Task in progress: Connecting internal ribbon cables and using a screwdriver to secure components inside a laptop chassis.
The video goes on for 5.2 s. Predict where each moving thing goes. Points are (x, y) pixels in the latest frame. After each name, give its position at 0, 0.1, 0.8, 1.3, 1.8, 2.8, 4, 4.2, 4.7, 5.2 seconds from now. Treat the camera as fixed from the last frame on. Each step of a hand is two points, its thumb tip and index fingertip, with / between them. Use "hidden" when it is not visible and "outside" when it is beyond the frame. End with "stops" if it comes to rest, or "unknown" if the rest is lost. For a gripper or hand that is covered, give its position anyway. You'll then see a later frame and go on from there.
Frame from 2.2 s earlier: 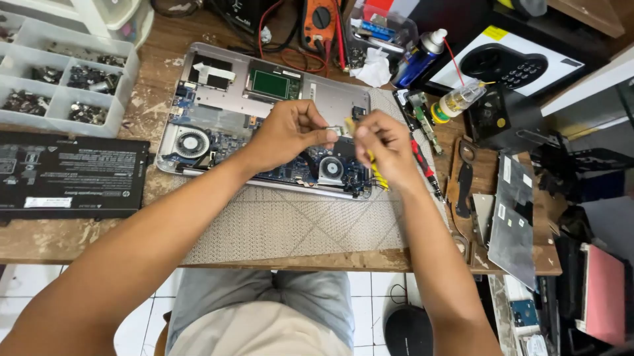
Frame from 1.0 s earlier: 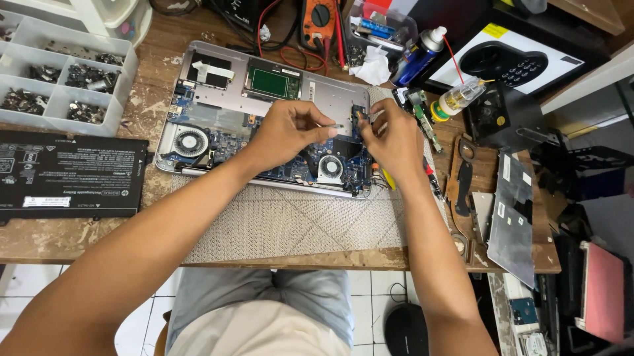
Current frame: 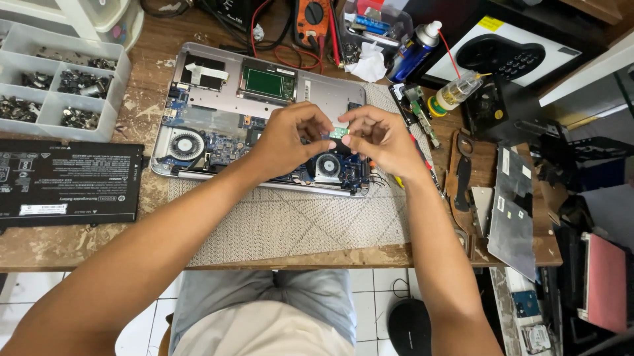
small green wireless card with white label: (339, 132) (339, 131) (335, 134) (335, 143) stops
left hand: (329, 143)/(331, 129) (329, 141)/(330, 125) (327, 138)/(330, 127) (328, 147)/(336, 146) (327, 157)/(338, 143) (326, 151)/(329, 135) (325, 148)/(327, 139) (323, 147)/(326, 137) (324, 147)/(324, 140) (325, 146)/(322, 142)
right hand: (344, 142)/(341, 122) (345, 139)/(341, 114) (340, 144)/(336, 130) (335, 151)/(334, 141) (341, 156)/(342, 146) (342, 154)/(340, 139) (343, 150)/(342, 138) (343, 151)/(342, 140) (345, 152)/(342, 145) (346, 150)/(347, 145)

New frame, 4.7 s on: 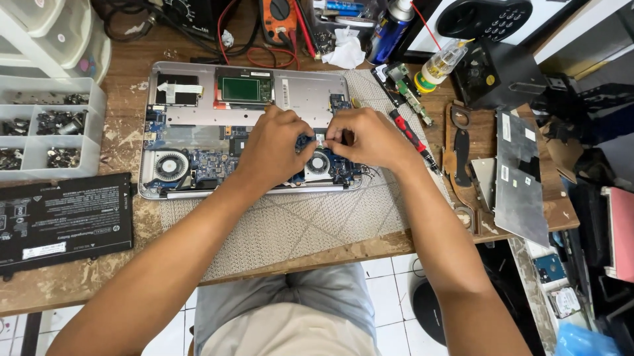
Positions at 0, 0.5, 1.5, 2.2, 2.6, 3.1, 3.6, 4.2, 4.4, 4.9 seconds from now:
orange and black precision screwdriver: hidden hidden (365, 138) (365, 138) (361, 130) (362, 108) (360, 103) (369, 97) (366, 102) (366, 103)
left hand: (310, 145)/(310, 138) (311, 144)/(308, 140) (321, 153)/(322, 141) (318, 151)/(322, 141) (318, 152)/(322, 143) (306, 147)/(323, 131) (296, 145)/(321, 129) (296, 139)/(310, 124) (295, 139)/(311, 123) (298, 134)/(311, 109)
right hand: (331, 147)/(327, 141) (331, 145)/(331, 140) (378, 138)/(375, 124) (362, 138)/(368, 136) (355, 137)/(364, 133) (364, 115)/(362, 109) (368, 106)/(362, 92) (376, 98)/(391, 46) (370, 101)/(372, 57) (373, 99)/(380, 58)

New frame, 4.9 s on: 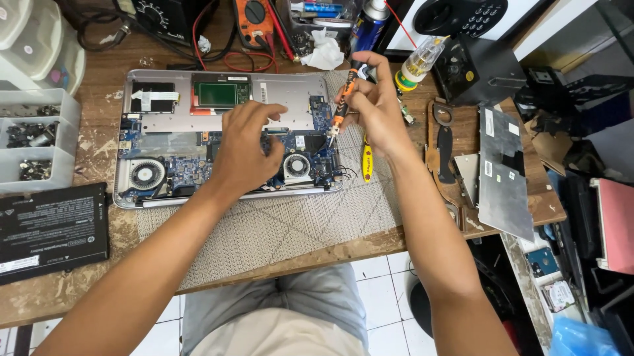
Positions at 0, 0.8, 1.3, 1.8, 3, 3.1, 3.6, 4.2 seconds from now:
orange and black precision screwdriver: (343, 104) (330, 103) (327, 105) (323, 109) (317, 110) (320, 108) (327, 99) (328, 99)
left hand: (277, 137)/(288, 111) (307, 156)/(302, 143) (297, 144)/(299, 147) (292, 138)/(292, 139) (285, 135)/(286, 140) (285, 133)/(286, 141) (283, 132)/(289, 135) (284, 132)/(290, 135)
right hand: (351, 100)/(355, 59) (325, 98)/(346, 61) (323, 109)/(340, 60) (316, 124)/(330, 68) (309, 126)/(323, 81) (312, 119)/(327, 73) (324, 103)/(346, 62) (324, 103)/(347, 62)

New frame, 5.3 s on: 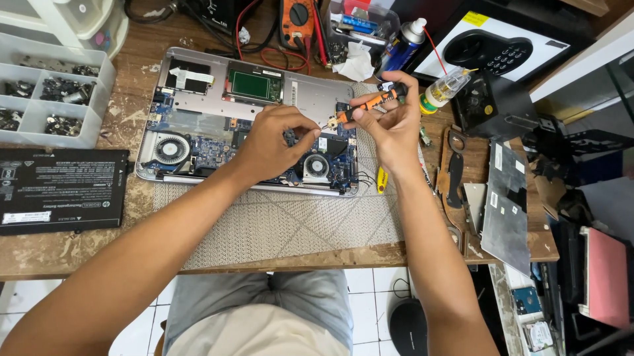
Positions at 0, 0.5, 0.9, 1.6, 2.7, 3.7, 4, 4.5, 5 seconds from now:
orange and black precision screwdriver: (363, 108) (361, 109) (360, 111) (348, 117) (344, 122) stops
left hand: (314, 133)/(321, 135) (315, 137)/(321, 139) (314, 139)/(319, 140) (308, 152)/(314, 152) (308, 152)/(315, 156) (307, 152)/(317, 153) (304, 150)/(313, 148) (305, 149)/(311, 154) (306, 149)/(311, 153)
right hand: (355, 112)/(386, 75) (353, 114)/(391, 71) (348, 118)/(388, 74) (340, 127)/(371, 90) (339, 140)/(363, 103) (338, 142)/(361, 107) (334, 144)/(359, 109) (337, 139)/(367, 108) (333, 143)/(363, 107)

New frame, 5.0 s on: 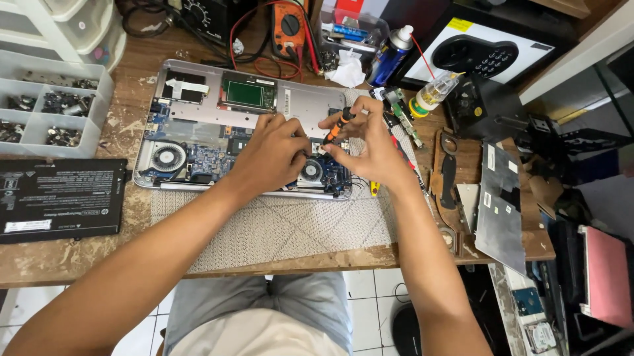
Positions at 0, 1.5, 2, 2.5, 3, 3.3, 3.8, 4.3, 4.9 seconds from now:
right hand: (324, 148)/(352, 112) (325, 147)/(347, 112) (327, 134)/(359, 99) (329, 134)/(360, 100) (329, 134)/(362, 98) (328, 141)/(357, 101) (327, 140)/(355, 101) (330, 140)/(356, 101) (329, 144)/(347, 105)

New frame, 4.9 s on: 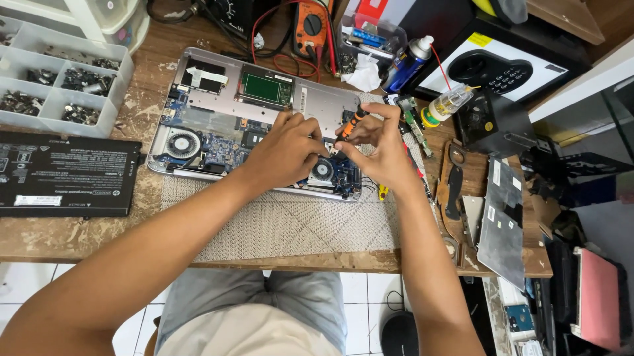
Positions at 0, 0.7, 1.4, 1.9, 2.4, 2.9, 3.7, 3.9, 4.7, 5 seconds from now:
orange and black precision screwdriver: (348, 130) (349, 132) (346, 133) (347, 137) (349, 135) (353, 140) (375, 135) (381, 125) (370, 127) (362, 128)
right hand: (344, 146)/(367, 108) (340, 147)/(365, 114) (335, 148)/(358, 119) (338, 150)/(358, 123) (342, 149)/(361, 123) (341, 156)/(360, 122) (364, 144)/(400, 121) (371, 132)/(414, 105) (362, 136)/(401, 100) (354, 134)/(389, 98)

